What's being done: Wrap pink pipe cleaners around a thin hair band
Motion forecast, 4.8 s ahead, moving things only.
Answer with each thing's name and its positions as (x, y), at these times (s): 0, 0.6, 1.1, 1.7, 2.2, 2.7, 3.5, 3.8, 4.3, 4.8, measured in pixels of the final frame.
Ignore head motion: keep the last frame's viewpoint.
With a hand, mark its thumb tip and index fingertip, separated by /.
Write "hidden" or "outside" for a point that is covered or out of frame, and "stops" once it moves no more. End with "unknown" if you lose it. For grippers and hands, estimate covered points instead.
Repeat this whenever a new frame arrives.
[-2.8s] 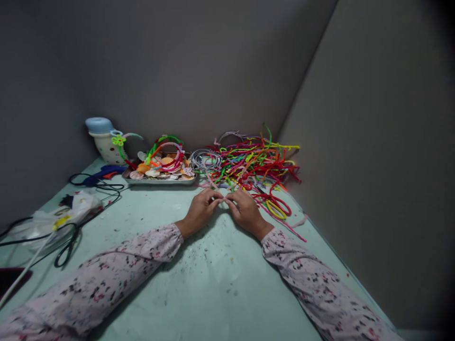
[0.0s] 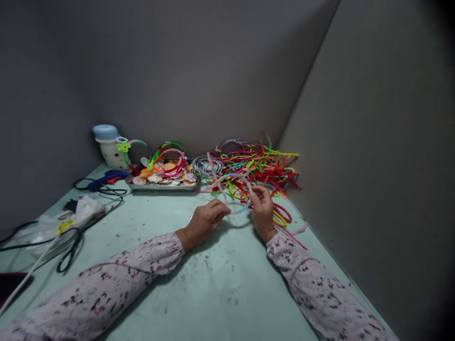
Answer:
thin hair band with pastel wrapping: (237, 176) (235, 170) (235, 170) (231, 171) (230, 177) (232, 176) (236, 173) (236, 174) (235, 177) (227, 180)
pink pipe cleaner: (217, 181) (209, 174) (210, 175) (208, 176) (213, 181) (216, 172) (218, 175) (215, 178) (209, 191) (199, 198)
left hand: (227, 213)/(232, 213) (221, 206)/(227, 206) (223, 208)/(227, 208) (221, 205)/(224, 206) (222, 205)/(225, 203) (225, 207)/(225, 190) (221, 204)/(222, 202) (221, 205)/(222, 202) (223, 205)/(223, 196) (224, 203)/(224, 205)
right hand: (251, 192)/(253, 190) (240, 198)/(235, 200) (233, 203)/(233, 205) (236, 201)/(241, 205) (229, 207)/(224, 204) (233, 205)/(229, 203) (236, 202)/(232, 201) (237, 201)/(233, 199) (238, 200)/(234, 200) (230, 205)/(227, 205)

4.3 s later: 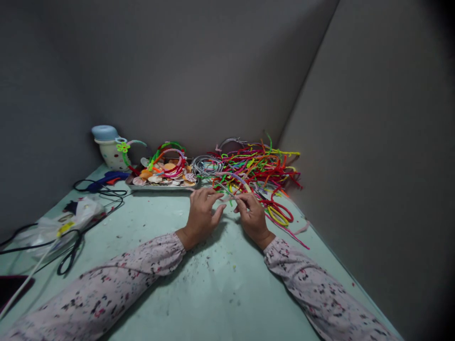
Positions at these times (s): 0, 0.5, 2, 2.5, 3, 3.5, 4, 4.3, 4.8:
thin hair band with pastel wrapping: (235, 176) (227, 180) (230, 174) (232, 173) (232, 175) (230, 176) (224, 191) stops
pink pipe cleaner: (210, 191) (199, 198) (198, 202) (198, 203) (195, 208) (200, 204) (203, 224) stops
left hand: (223, 205)/(224, 196) (224, 203)/(225, 205) (227, 205)/(224, 208) (225, 205)/(221, 210) (223, 203)/(221, 206) (226, 210)/(230, 211) (220, 203)/(226, 196) (222, 205)/(226, 201) (223, 205)/(225, 202)
right hand: (239, 200)/(235, 200) (231, 205)/(228, 205) (230, 208)/(226, 206) (229, 208)/(225, 207) (230, 206)/(226, 205) (242, 199)/(239, 198) (233, 203)/(229, 202) (231, 205)/(227, 205) (231, 206)/(226, 205)

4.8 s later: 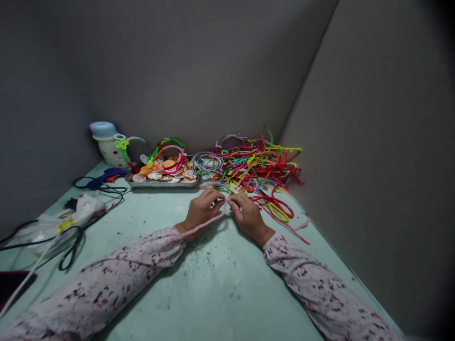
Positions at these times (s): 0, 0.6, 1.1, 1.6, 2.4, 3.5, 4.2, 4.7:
pink pipe cleaner: (204, 224) (203, 222) (203, 220) (203, 224) (203, 215) (193, 206) (199, 191) (199, 187)

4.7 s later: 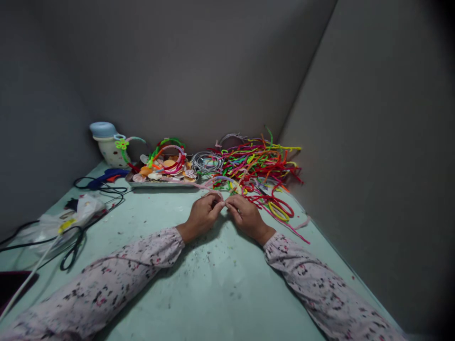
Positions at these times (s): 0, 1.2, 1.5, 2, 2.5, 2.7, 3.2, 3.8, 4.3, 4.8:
pink pipe cleaner: (199, 187) (205, 185) (206, 178) (204, 175) (204, 174) (204, 174) (203, 174) (206, 179) stops

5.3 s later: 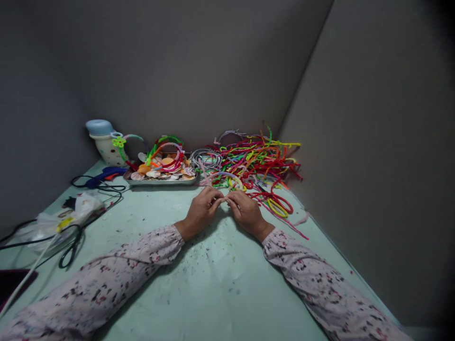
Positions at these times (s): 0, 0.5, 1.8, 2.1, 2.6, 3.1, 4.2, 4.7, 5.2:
thin hair band with pastel wrapping: (227, 174) (228, 174) (228, 174) (228, 176) (228, 174) (228, 176) (230, 171) (229, 175) (223, 185)
pink pipe cleaner: (206, 178) (206, 179) (208, 180) (208, 180) (207, 179) (208, 180) (208, 180) (198, 193) (197, 212)

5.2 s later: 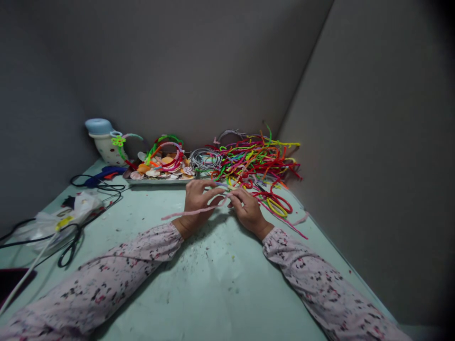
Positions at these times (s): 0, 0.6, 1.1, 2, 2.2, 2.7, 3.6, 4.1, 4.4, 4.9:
pink pipe cleaner: (196, 211) (195, 213) (201, 222) (202, 221) (202, 220) (195, 212) (193, 198) (194, 192) (194, 199) (194, 188)
left hand: (221, 196)/(223, 192) (223, 198)/(223, 198) (223, 199)/(221, 199) (224, 200)/(221, 200) (225, 200)/(221, 201) (223, 200)/(221, 202) (224, 200)/(221, 202) (224, 201)/(222, 204) (224, 201)/(221, 204) (222, 201)/(222, 200)

